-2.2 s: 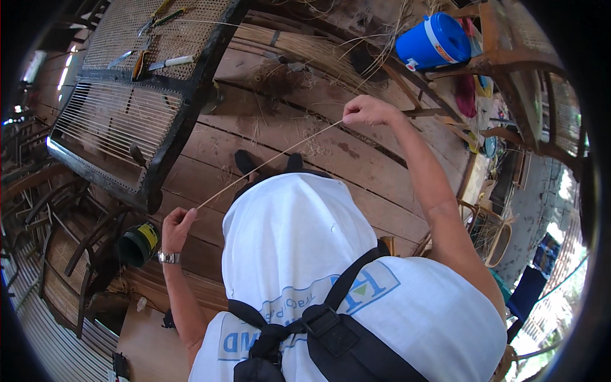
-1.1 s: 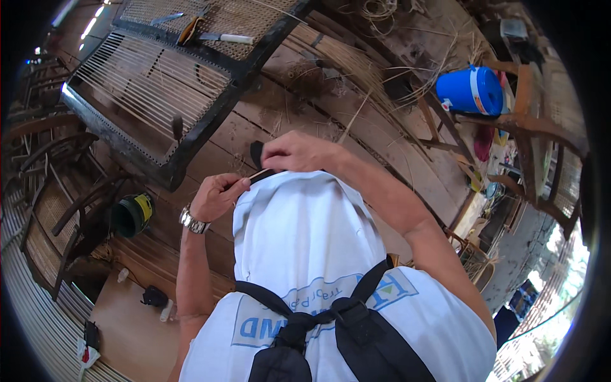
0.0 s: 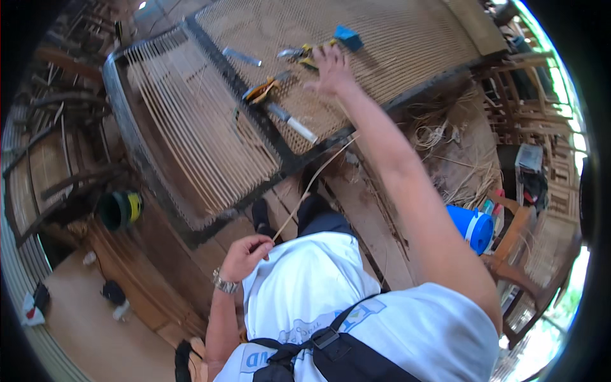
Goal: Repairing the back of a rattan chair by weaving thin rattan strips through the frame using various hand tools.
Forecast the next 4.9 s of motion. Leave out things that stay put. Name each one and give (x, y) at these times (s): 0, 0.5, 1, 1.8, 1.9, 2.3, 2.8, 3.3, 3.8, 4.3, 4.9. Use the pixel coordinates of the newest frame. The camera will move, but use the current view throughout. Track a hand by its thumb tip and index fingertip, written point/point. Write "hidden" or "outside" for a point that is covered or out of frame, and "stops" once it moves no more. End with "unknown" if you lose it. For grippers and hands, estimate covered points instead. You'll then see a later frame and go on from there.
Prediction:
long thin rattan strip: (310, 186) (277, 170) (297, 189) (275, 232) (269, 236) (254, 243) (298, 237) (337, 230) (342, 236) (401, 225) (462, 189)
yellow and green pruning shears: (305, 55) (322, 132) (335, 228) (316, 153) (300, 108) (279, 55) (288, 56) stops
left hand: (270, 245)/(272, 243) (268, 227)/(272, 230) (280, 227)/(280, 233) (258, 242)/(258, 239) (253, 246)/(252, 242) (242, 255)/(241, 254) (289, 236)/(288, 235) (247, 248)/(244, 242) (183, 299)/(176, 300) (395, 183)/(383, 155) (350, 19)/(336, 3)
right hand: (308, 83)/(317, 47) (314, 66)/(309, 40) (333, 224)/(323, 218) (306, 165)/(325, 140) (296, 127)/(309, 98) (277, 71)/(281, 46) (306, 245)/(307, 241) (392, 230)/(391, 232) (398, 227)/(396, 226) (398, 244)/(397, 244) (436, 218)/(432, 219)

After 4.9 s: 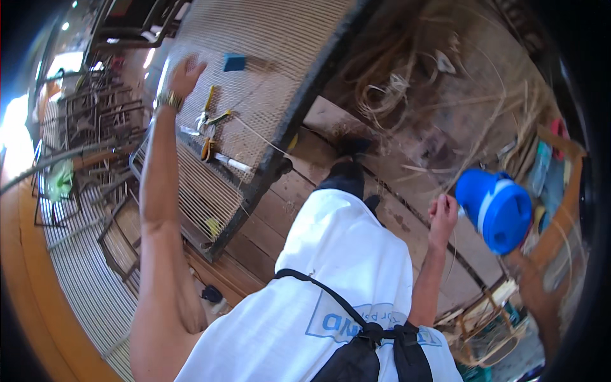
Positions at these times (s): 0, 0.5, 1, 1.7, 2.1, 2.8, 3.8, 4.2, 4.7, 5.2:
long thin rattan strip: (477, 143) (468, 153) (458, 163) (427, 168) (453, 112) (428, 144) (431, 133) (429, 132) (430, 129) (381, 178)
small all-metal knife: (189, 131) (184, 137) (180, 141) (272, 13) (408, 66) (436, 104) (389, 131) (410, 140) (413, 140) (419, 137)
left hand: (205, 63)/(193, 55) (176, 149)/(173, 144) (185, 141)/(189, 149) (253, 4)/(258, 1) (425, 76)/(427, 86) (442, 126)/(441, 123) (417, 124)/(409, 127) (414, 135)/(410, 134) stops
right hand: (443, 196)/(439, 197) (450, 186)/(450, 185) (438, 164)/(435, 166) (444, 160)/(441, 162) (438, 134)/(436, 134) (413, 162)/(412, 165) (407, 161)/(410, 163) (413, 157)/(405, 163) (411, 155)/(404, 163) (329, 249)/(323, 254)

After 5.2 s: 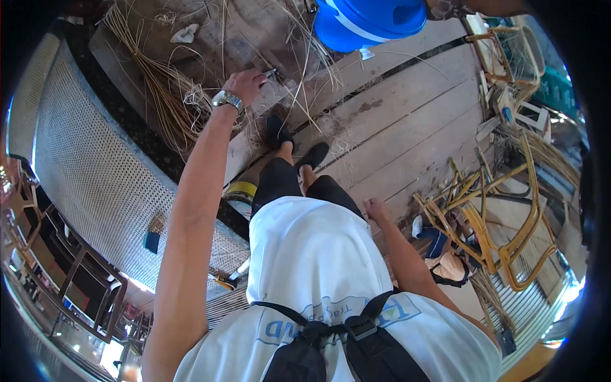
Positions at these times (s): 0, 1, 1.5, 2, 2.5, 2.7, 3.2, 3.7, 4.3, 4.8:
long thin rattan strip: (310, 119) (310, 115) (298, 94) (292, 95) (304, 106) (290, 87) (293, 94) (304, 115) (310, 122) (288, 90)
right hand: (364, 201)/(366, 208) (351, 178)/(354, 179) (301, 103)/(302, 103) (297, 103)/(301, 113) (317, 143)/(326, 123) (290, 97)/(296, 95) (296, 99)/(302, 110) (329, 148)/(337, 136) (340, 162)/(343, 166) (290, 99)/(295, 100)

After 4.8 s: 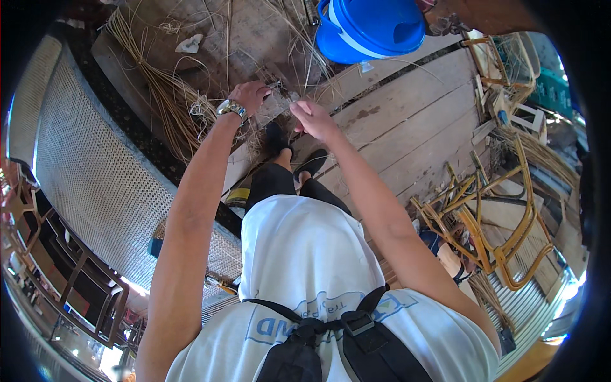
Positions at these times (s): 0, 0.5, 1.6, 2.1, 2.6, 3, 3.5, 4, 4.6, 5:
long thin rattan strip: (291, 100) (310, 136) (363, 193) (352, 176) (353, 185) (354, 182) (351, 172) (348, 168) (357, 170) (369, 162)
small all-metal knife: (272, 87) (271, 89) hidden (262, 84) (269, 79) (272, 79) (247, 183) (267, 105) (304, 132) (342, 162)
left hand: (267, 88)/(265, 91) (275, 91)/(274, 92) (246, 181)/(243, 169) (262, 91)/(256, 75) (268, 85)/(271, 67) (268, 84)/(276, 76) (256, 187)/(248, 182) (273, 117)/(264, 120) (272, 178)/(242, 152) (349, 172)/(346, 167)
right hand: (293, 110)/(297, 110) (375, 224)/(376, 220) (400, 195)/(398, 194) (396, 196)/(395, 194) (395, 222)/(393, 222) (401, 214)/(399, 213) (396, 177)/(393, 177) (390, 177)/(388, 176) (388, 161)/(386, 161) (396, 155)/(395, 154)

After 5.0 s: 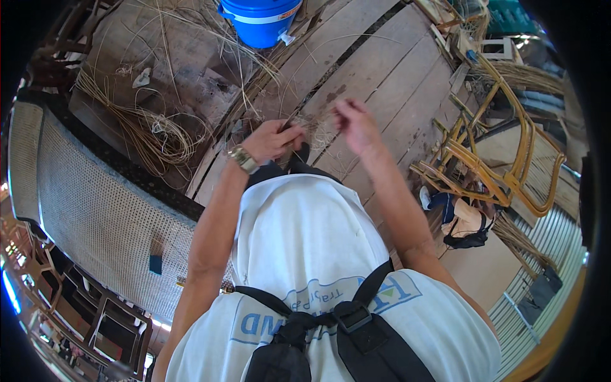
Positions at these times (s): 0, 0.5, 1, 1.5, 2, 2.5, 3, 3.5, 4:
long thin rattan strip: (317, 118) (260, 143) (248, 144) (271, 138) (273, 141) (264, 143) (252, 139) (238, 156) (225, 238)
small all-metal knife: (286, 125) (189, 163) (168, 160) (147, 158) (140, 161) (131, 161) (123, 159) (110, 212) (202, 257)
left hand: (294, 131)/(295, 131) (203, 163)/(205, 167) (184, 158)/(183, 161) (160, 157)/(159, 159) (154, 162)/(152, 161) (147, 163)/(146, 166) (137, 162)/(134, 166) (124, 210)/(123, 215) (224, 250)/(217, 249)
right hand: (344, 103)/(344, 104) (425, 104)/(431, 106) (318, 139)/(321, 140) (398, 136)/(402, 138) (398, 140)/(402, 141) (403, 141)/(407, 142) (401, 136)/(405, 137) (397, 114)/(399, 112) (238, 228)/(221, 212)

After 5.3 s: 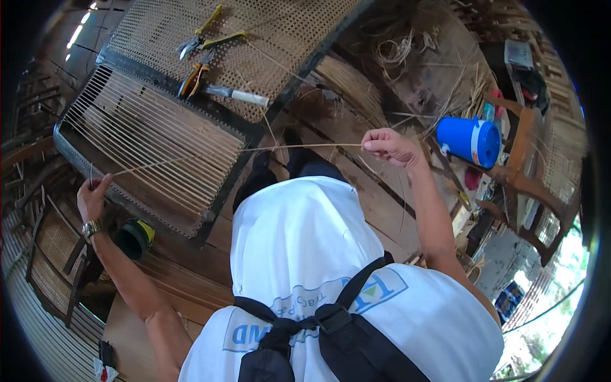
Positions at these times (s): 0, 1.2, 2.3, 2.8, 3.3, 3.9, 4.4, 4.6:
long thin rattan strip: (243, 150) (180, 230) (182, 220) (197, 252) (195, 243) (210, 261) (181, 228) (154, 280)
small all-metal knife: (92, 176) (119, 277) (59, 256) (196, 249) (123, 272) (179, 276) (114, 283) (126, 285)
blue sponge: hidden outside (384, 158) (217, 248) (346, 183) (247, 245) (303, 133) (274, 81)
left hand: (108, 177)/(103, 184) (125, 261)/(125, 256) (70, 264)/(69, 264) (202, 260)/(190, 244) (132, 269)/(122, 265) (177, 276)/(175, 274) (116, 281)/(118, 277) (131, 281)/(130, 277)
right hand: (368, 147)/(366, 150) outside (384, 165)/(384, 151) (226, 248)/(216, 247) (345, 183)/(344, 178) (254, 250)/(249, 246) (297, 140)/(314, 127) (270, 93)/(281, 75)

